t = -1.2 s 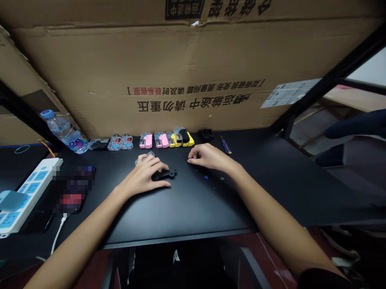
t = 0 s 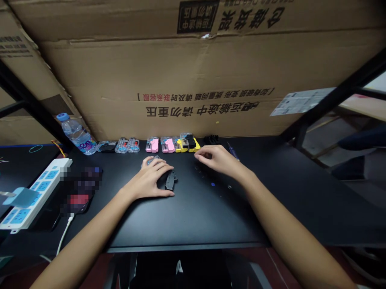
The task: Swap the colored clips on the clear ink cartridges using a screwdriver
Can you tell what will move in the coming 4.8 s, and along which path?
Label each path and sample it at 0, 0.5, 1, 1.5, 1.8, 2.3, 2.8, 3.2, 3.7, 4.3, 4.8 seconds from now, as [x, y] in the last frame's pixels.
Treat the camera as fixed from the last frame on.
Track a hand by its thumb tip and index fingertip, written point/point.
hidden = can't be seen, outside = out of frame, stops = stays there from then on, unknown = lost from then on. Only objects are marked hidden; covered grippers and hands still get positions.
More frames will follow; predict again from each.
black plastic clip: [171, 181] [170, 178] [170, 176] [167, 173] [165, 170] [166, 172] [168, 173] [169, 174] [170, 173] [171, 169] [171, 174]
left hand: [174, 195]/[176, 170] [174, 191]/[174, 169] [173, 188]/[174, 166] [170, 184]/[170, 164] [168, 180]/[169, 162] [169, 182]/[169, 162] [171, 185]/[175, 163] [172, 185]/[175, 164] [174, 183]/[172, 163] [173, 180]/[173, 157] [174, 186]/[171, 166]
right hand: [196, 157]/[194, 159] [189, 168]/[187, 170] [183, 172]/[182, 172] [174, 177]/[173, 174] [170, 176]/[171, 171] [172, 173]/[173, 170] [171, 173]/[174, 171] [172, 172]/[176, 164] [178, 168]/[173, 166] [172, 172]/[170, 167] [196, 154]/[205, 172]

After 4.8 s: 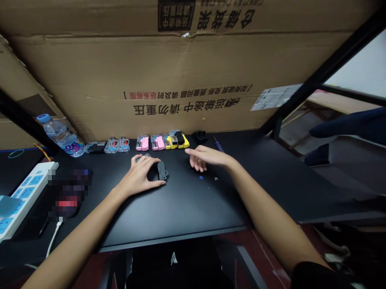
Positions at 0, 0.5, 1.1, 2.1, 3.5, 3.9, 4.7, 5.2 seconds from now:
right hand: [184, 149]/[194, 167] [180, 149]/[186, 157] [190, 156]/[186, 156] [192, 158]/[188, 158] [163, 171]/[165, 166] [178, 146]/[178, 158] [183, 144]/[186, 158] [165, 167]/[161, 158]

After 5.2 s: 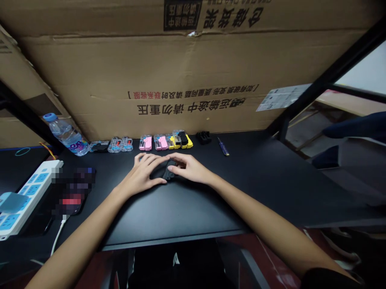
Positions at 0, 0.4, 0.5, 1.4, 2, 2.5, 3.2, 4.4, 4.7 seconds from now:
black plastic clip: [169, 171] [174, 160] [174, 162] [171, 160] [169, 159] [170, 159] [169, 162] stops
clear cartridge with red and blue parts: hidden [147, 161] [146, 162] [153, 157] [153, 154] [153, 154] [153, 155] [155, 155] [157, 155]
left hand: [166, 178]/[168, 158] [149, 161]/[146, 156] [152, 168]/[148, 158] [158, 158]/[155, 154] [157, 158]/[156, 157] [157, 158]/[157, 158] [158, 160]/[157, 160] [160, 163]/[161, 161] [161, 163]/[162, 161]
right hand: [168, 167]/[164, 158] [173, 158]/[177, 156] [172, 160]/[178, 157] [170, 162]/[167, 157] [168, 165]/[165, 154] [170, 166]/[168, 157] [170, 168]/[166, 160] stops

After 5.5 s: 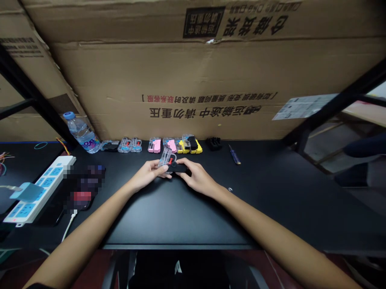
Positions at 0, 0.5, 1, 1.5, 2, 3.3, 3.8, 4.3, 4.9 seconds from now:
black plastic clip: [177, 168] [177, 164] [176, 162] [179, 153] [174, 157] [174, 165] [174, 160] [180, 149] [180, 147]
clear cartridge with red and blue parts: [167, 159] [166, 159] [165, 160] [166, 157] [165, 155] [170, 158] [167, 154] [173, 146] [173, 144]
left hand: [171, 168]/[172, 166] [162, 156]/[165, 155] [170, 165]/[167, 164] [164, 158]/[161, 165] [168, 164]/[163, 169] [172, 166]/[165, 173] [171, 165]/[168, 173] [171, 166]/[172, 171] [172, 169]/[173, 173]
right hand: [178, 172]/[174, 165] [177, 167]/[178, 159] [179, 160]/[176, 162] [184, 154]/[188, 164] [177, 163]/[180, 171] [172, 168]/[178, 176] [173, 166]/[179, 175] [181, 149]/[179, 156] [178, 154]/[185, 160]

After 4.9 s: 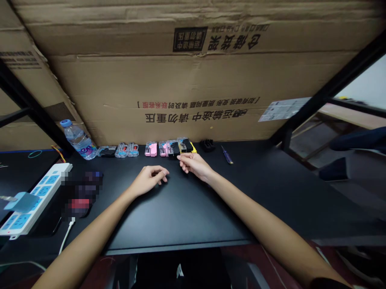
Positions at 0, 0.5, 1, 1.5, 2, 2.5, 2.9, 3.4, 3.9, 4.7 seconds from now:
black plastic clip: [204, 146] [204, 146] [204, 146] [205, 151] [207, 154] [207, 151] [184, 171] [174, 181] stops
clear cartridge with red and blue parts: [133, 149] [133, 149] [133, 149] [134, 149] [140, 159] [143, 162] [145, 171] [152, 174] [153, 175] hidden
left hand: [169, 171]/[170, 175] [170, 174]/[170, 178] [166, 171]/[167, 175] [141, 162]/[141, 153] [142, 158]/[137, 150] [144, 160]/[141, 153] [147, 166]/[141, 164] [154, 167]/[153, 153] [154, 163]/[155, 154] [172, 183]/[169, 176]
right hand: [174, 157]/[181, 162] [175, 163]/[172, 159] [204, 148]/[204, 140] [201, 153]/[201, 149] [203, 155]/[206, 158] [201, 149]/[205, 153] [182, 173]/[185, 175] [172, 179]/[167, 177] [180, 165]/[174, 162] [190, 171]/[189, 171]

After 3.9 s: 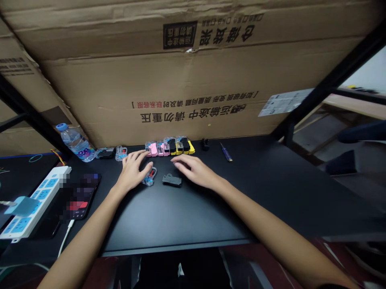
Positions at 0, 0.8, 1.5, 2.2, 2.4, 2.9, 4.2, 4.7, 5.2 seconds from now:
black plastic clip: [172, 181] [172, 181] [168, 181] [168, 181] [167, 181] [168, 181] [174, 178] [167, 177] [163, 176]
left hand: [151, 163]/[152, 154] [169, 183]/[167, 176] [175, 192]/[169, 174] [171, 191]/[169, 172] [171, 191]/[168, 172] [172, 192]/[171, 172] [169, 179]/[170, 175] [171, 189]/[171, 164] [169, 184]/[165, 165]
right hand: [177, 164]/[171, 162] [187, 170]/[187, 170] [170, 179]/[179, 186] [174, 171]/[172, 173] [169, 176]/[171, 177] [168, 177]/[175, 177] [170, 183]/[165, 177] [170, 174]/[166, 165] [196, 167]/[198, 168]

